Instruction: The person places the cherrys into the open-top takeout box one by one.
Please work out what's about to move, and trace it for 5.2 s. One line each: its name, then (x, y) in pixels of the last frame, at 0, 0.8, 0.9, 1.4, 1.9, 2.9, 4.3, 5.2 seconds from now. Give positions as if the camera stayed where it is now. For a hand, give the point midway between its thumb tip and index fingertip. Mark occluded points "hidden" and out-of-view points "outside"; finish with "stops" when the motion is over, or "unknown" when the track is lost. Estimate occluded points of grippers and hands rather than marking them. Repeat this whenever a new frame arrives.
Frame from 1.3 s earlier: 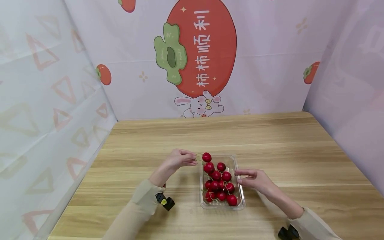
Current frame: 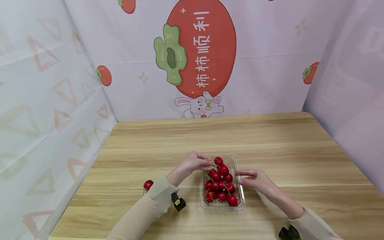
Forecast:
left hand: (211, 163) (210, 165) (209, 165) (201, 163) (192, 165) (162, 172) (146, 195) (148, 201)

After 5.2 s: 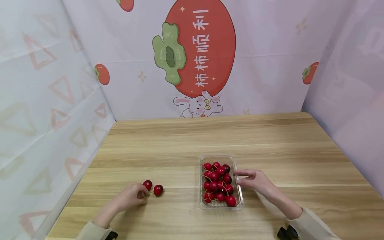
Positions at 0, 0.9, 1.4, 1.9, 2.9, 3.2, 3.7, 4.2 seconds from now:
pair of red cherries: (153, 187) (157, 186) (162, 179) (171, 179) (197, 185) (207, 189) (218, 194) (221, 200)
left hand: (147, 201) (147, 191) (153, 183) (163, 182) (189, 186) (199, 187) (212, 195) (215, 198)

